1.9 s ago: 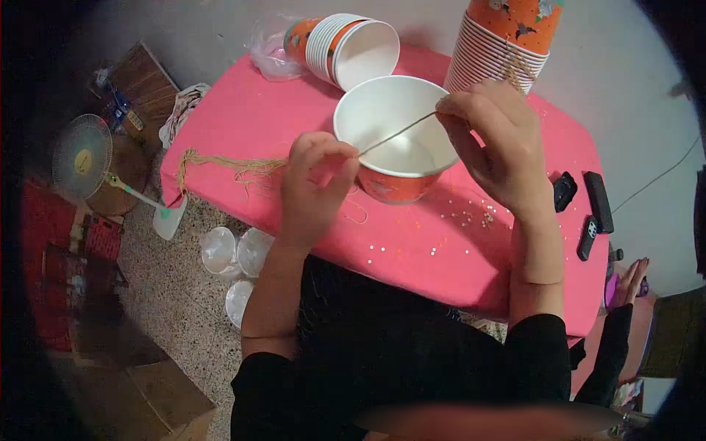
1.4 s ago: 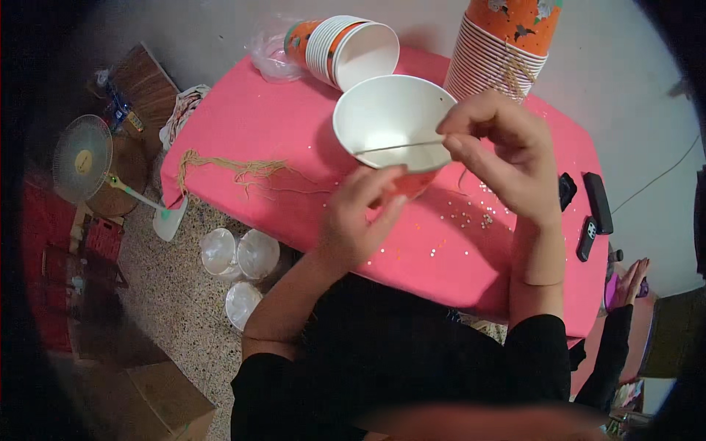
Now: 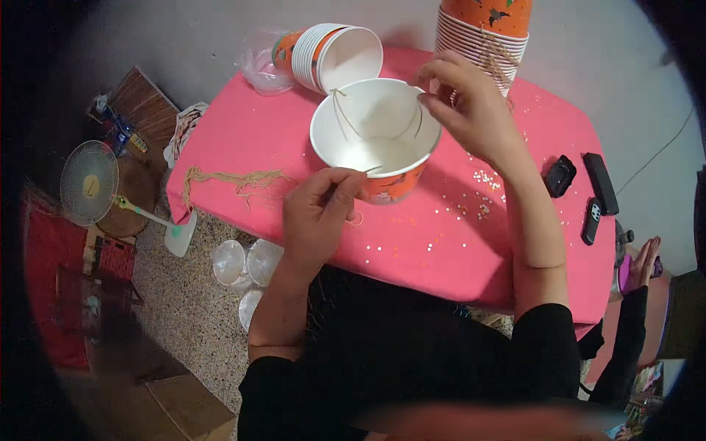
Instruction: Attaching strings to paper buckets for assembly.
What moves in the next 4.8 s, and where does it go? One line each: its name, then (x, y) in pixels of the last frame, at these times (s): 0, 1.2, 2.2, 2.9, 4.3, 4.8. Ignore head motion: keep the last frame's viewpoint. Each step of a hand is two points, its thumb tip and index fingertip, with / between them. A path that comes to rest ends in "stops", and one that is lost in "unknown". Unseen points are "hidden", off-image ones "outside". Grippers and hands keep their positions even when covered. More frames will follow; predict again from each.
orange Halloween paper bucket: (376, 139) (380, 129) (394, 119) (404, 135) (390, 142) (390, 142)
piece of tan twine: (359, 132) (367, 129) (385, 120) (399, 113) (385, 118) (392, 106)
left hand: (356, 178)/(361, 180) (383, 189)/(382, 172) (367, 200)/(372, 186) (378, 183)/(372, 177) (363, 172)/(365, 166) (385, 183)/(385, 178)
right hand: (430, 93)/(420, 85) (424, 154)/(424, 149) (409, 183)/(411, 179) (395, 170)/(390, 169) (391, 154)/(389, 151) (386, 168)/(382, 163)

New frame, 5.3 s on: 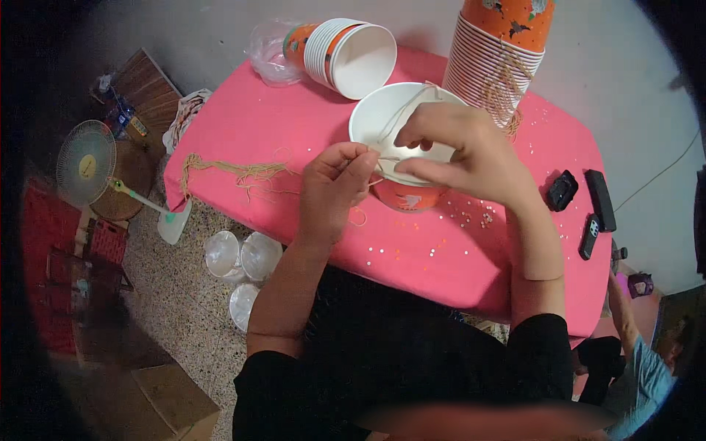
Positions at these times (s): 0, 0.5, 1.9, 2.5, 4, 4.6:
piece of tan twine: (392, 127) (400, 154) (398, 122) (409, 150) (399, 160) (416, 133)
left hand: (370, 155)/(374, 157) (374, 173)/(377, 166) (379, 176)/(374, 170) (362, 167)/(365, 172) (381, 153)/(380, 138) (375, 168)/(374, 157)
right hand: (412, 158)/(408, 141) (425, 149)/(429, 143) (384, 167)/(405, 172) (385, 174)/(389, 163) (412, 157)/(407, 142) (455, 130)/(451, 107)

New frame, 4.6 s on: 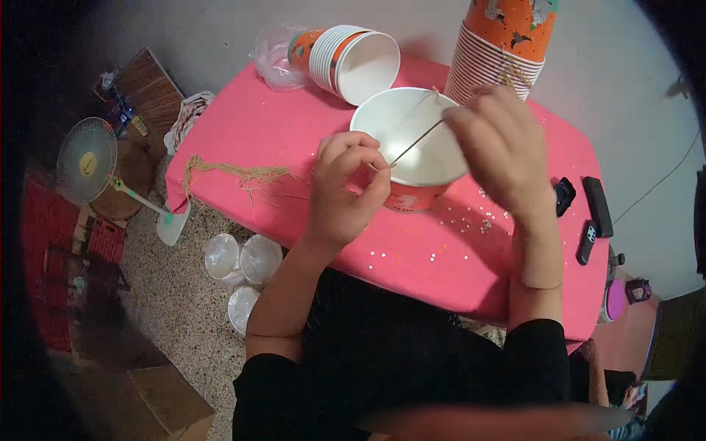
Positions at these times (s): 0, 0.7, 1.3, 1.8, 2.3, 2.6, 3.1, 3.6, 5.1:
orange Halloween paper bucket: (413, 148) (411, 148) (407, 167) (579, 11) (506, 10) (500, 26) stops
piece of tan twine: (419, 140) (430, 144) (400, 106) (473, 56) (517, 31) (555, 48) (509, 79) hidden hidden
orange Halloween paper bucket: (367, 67) (367, 67) (367, 67) (367, 67) (367, 67) (367, 67) (367, 67) (364, 63) (405, 131)
left hand: (380, 173)/(379, 163) (363, 168)/(368, 150) (328, 119)/(350, 118) (378, 146)/(376, 134) (373, 158)/(373, 150) (377, 158)/(377, 151) (375, 160)/(376, 154) (375, 154)/(377, 145) (371, 149)/(353, 110)
right hand: (457, 139)/(454, 116) (480, 120)/(478, 111) (468, 219)/(459, 144) unknown

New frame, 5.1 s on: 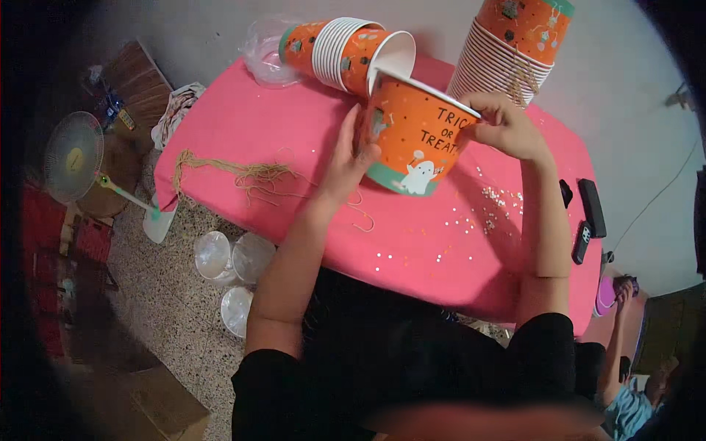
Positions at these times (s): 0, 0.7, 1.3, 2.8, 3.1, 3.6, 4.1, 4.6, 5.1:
orange Halloween paper bucket: (418, 132) (405, 135) (420, 142) (437, 160) (436, 160) (438, 161) (440, 162) (432, 150) (433, 147)
left hand: (380, 149)/(357, 106) (311, 126)/(348, 119) (391, 185)/(364, 113) (408, 222)/(384, 126) (406, 222)/(378, 126) (407, 220)/(381, 125) (408, 219)/(382, 127) (408, 206)/(373, 118) (375, 168)/(366, 120)
right hand: (469, 130)/(451, 123) (483, 123)/(476, 112) (459, 170)/(446, 158) (460, 121)/(458, 118) (454, 118)/(460, 118) (456, 114)/(459, 117) (464, 118)/(463, 109) (504, 108)/(498, 97) (494, 142)/(494, 124)

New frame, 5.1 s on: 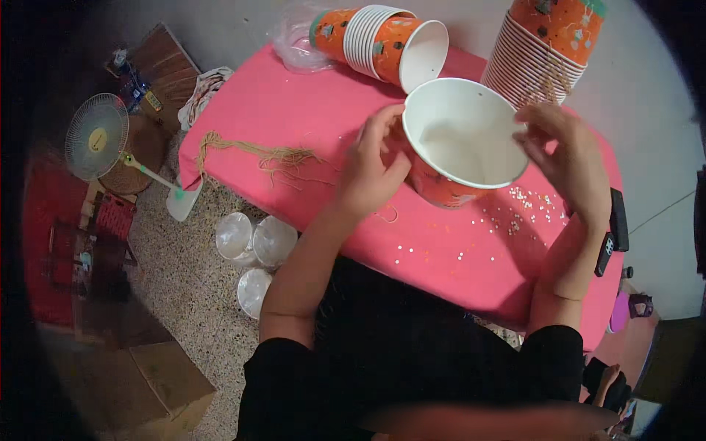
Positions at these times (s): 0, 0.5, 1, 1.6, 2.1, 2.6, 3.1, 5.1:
orange Halloween paper bucket: (462, 141) (462, 121) (464, 122) (464, 122) (464, 122) (464, 122) (464, 125) (469, 127)
piece of tan twine: (387, 213) (381, 201) (377, 177) (390, 174) (430, 170) (361, 192) (416, 166) (476, 152)
left hand: (402, 158)/(396, 109) (368, 199)/(368, 188) (363, 171)/(366, 169) (339, 166)/(335, 164) (351, 175)/(348, 168) (432, 199)/(433, 195) (427, 165)/(420, 163) (384, 176)/(400, 165)
right hand: (524, 140)/(525, 121) (473, 165)/(467, 149) (405, 194)/(406, 178) (462, 191)/(471, 191) (491, 169)/(498, 166) (455, 202)/(462, 188) (477, 164)/(474, 146) (633, 173)/(619, 178)

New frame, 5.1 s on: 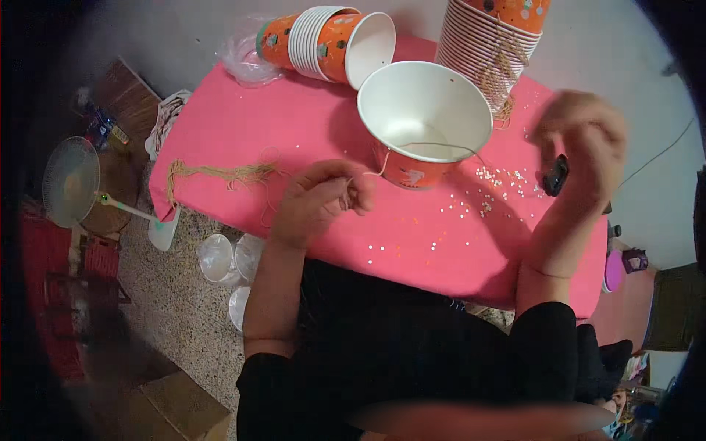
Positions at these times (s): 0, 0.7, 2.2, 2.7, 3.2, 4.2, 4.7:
piece of tan twine: (425, 144) (404, 149) (403, 134) (395, 153) (399, 162) (391, 153) (392, 153)
left hand: (338, 183)/(353, 169) (348, 155)/(353, 154) (380, 143)/(386, 141) (384, 162)/(388, 160) (393, 166)/(391, 163) (379, 156)/(379, 156) (383, 158)/(384, 156)
right hand: (600, 140)/(585, 148) (438, 156)/(436, 149) (423, 137)/(426, 124) (410, 152)/(414, 144) (405, 154)/(411, 147) (401, 159)/(405, 147) (406, 157)/(407, 145)

